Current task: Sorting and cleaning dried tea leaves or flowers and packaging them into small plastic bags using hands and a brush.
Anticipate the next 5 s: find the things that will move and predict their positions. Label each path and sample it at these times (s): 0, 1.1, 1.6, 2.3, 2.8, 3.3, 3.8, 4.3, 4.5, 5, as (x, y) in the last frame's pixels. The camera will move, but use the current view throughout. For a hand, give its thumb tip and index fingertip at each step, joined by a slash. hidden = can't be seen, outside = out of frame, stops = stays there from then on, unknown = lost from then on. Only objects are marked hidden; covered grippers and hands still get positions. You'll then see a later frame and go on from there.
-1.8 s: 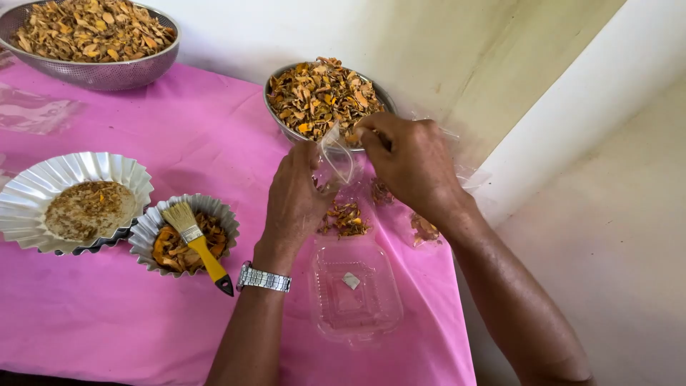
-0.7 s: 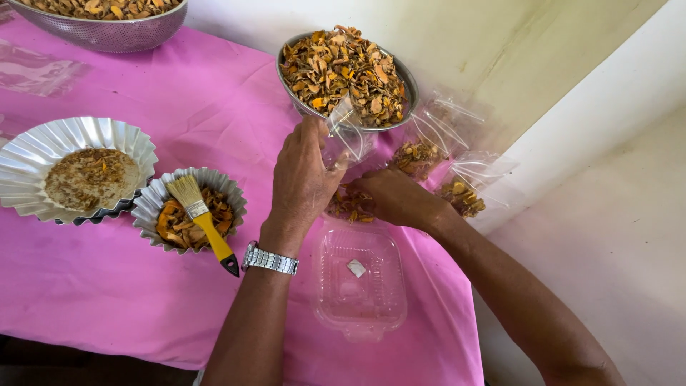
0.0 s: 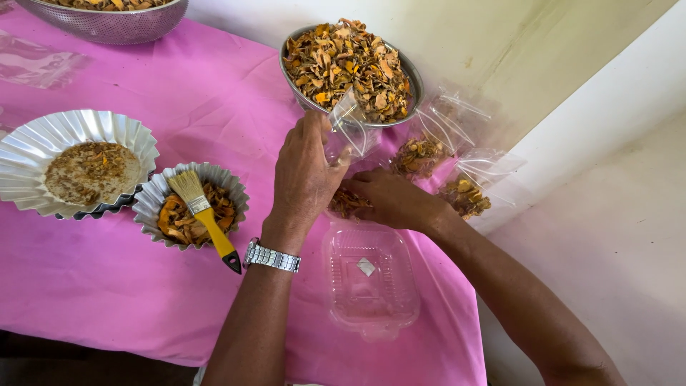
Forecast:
right hand: (355, 217)/(347, 192) (387, 158)/(384, 135) (373, 115)/(375, 94) (378, 124)/(368, 110) (384, 114)/(372, 96) (370, 163)/(363, 152) (331, 217)/(333, 185) (331, 203)/(331, 188) (339, 194)/(337, 181) (394, 115)/(390, 100)

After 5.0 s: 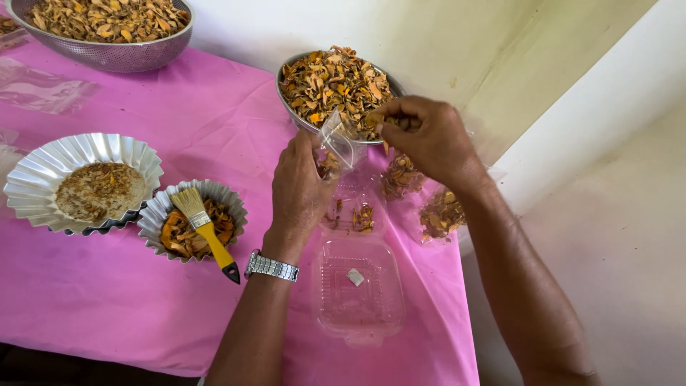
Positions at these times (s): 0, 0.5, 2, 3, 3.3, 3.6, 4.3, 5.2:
small clear zip bag: (337, 148) (341, 150) (337, 143) (332, 145) (333, 151) (338, 151) (327, 148) (323, 153)
left hand: (337, 172)/(320, 148) (345, 176)/(322, 149) (345, 155)/(327, 146) (343, 156)/(331, 113) (348, 170)/(328, 147) (347, 174)/(327, 153) (345, 166)/(318, 145) (340, 170)/(314, 150)
right hand: (380, 132)/(377, 118) (363, 132)/(352, 117) (366, 220)/(367, 225) (365, 184)/(365, 187) (367, 130)/(368, 115) (348, 133)/(350, 127) (341, 225)/(342, 203) (339, 222)/(339, 218)

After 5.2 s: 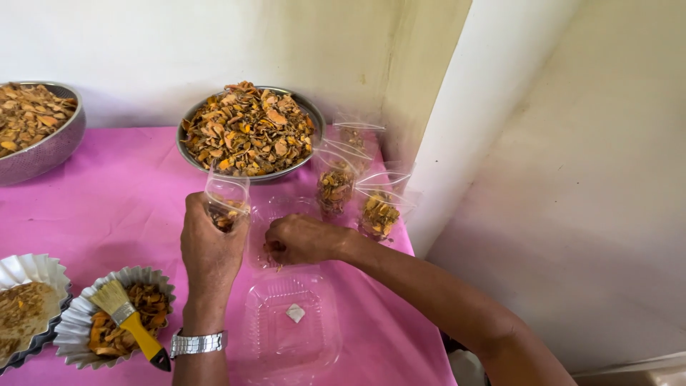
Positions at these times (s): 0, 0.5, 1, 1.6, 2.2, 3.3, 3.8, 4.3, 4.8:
right hand: (277, 258)/(278, 253) (250, 186)/(253, 176) (236, 174)/(241, 179) (285, 252)/(281, 247) (298, 250)/(300, 249) (306, 256)/(306, 253) (262, 181)/(261, 176) (250, 156)/(238, 157) (272, 240)/(275, 237)

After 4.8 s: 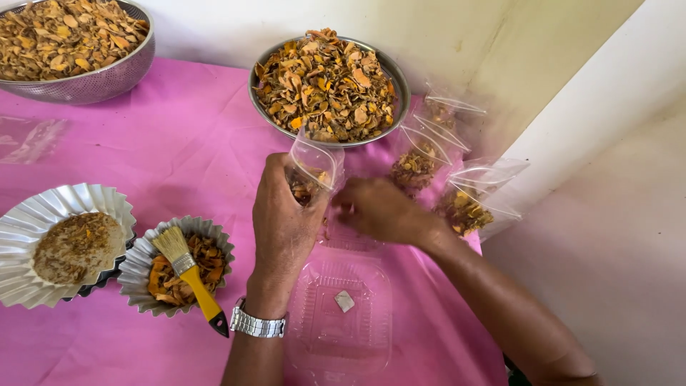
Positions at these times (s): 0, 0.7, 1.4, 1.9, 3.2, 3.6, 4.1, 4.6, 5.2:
right hand: (339, 219)/(341, 216) (322, 237)/(325, 232) (361, 227)/(357, 224) (357, 240)/(368, 233) (335, 154)/(332, 145) (338, 138)/(330, 134) (352, 199)/(349, 198) (358, 197)/(359, 198) (333, 150)/(329, 141)

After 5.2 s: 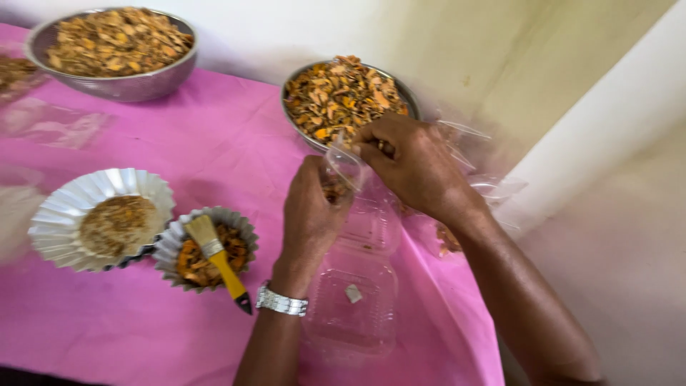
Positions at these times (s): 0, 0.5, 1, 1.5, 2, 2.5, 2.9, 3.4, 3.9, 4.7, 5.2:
small clear zip bag: (341, 174) (329, 158) (319, 159) (308, 152) (346, 121) (418, 93) outside (556, 79) (489, 98) (469, 112) (465, 116)
left hand: (356, 189)/(334, 171) (339, 185)/(317, 160) (332, 175)/(303, 148) (313, 169)/(306, 125) (265, 148)/(295, 145) (322, 156)/(321, 148) (325, 160)/(328, 154) (284, 160)/(286, 156) (228, 166)/(240, 156) (288, 168)/(292, 160) (305, 165)/(306, 155)

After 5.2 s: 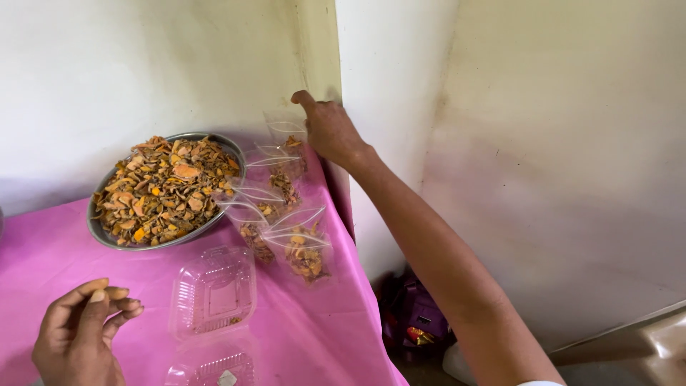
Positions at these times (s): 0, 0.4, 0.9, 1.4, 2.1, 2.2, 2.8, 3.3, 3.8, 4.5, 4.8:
clear plastic clamshell container: (213, 325) (213, 325) (213, 325) (213, 325) (240, 374) (231, 375) outside outside outside (193, 360) (192, 370)
left hand: (105, 294)/(102, 284) (93, 291)/(100, 289) outside/(72, 378) outside (142, 327)/(148, 328) (118, 330)/(134, 324) outside outside outside (147, 266)/(156, 232) (163, 279)/(171, 254)
right hand: (317, 122)/(295, 101) (275, 139)/(262, 97) (205, 305)/(227, 301) (253, 371)/(277, 351) (305, 371)/(294, 357) (297, 371)/(286, 353) (8, 331)/(33, 316) outside outside outside/(252, 333) outside/(241, 346)

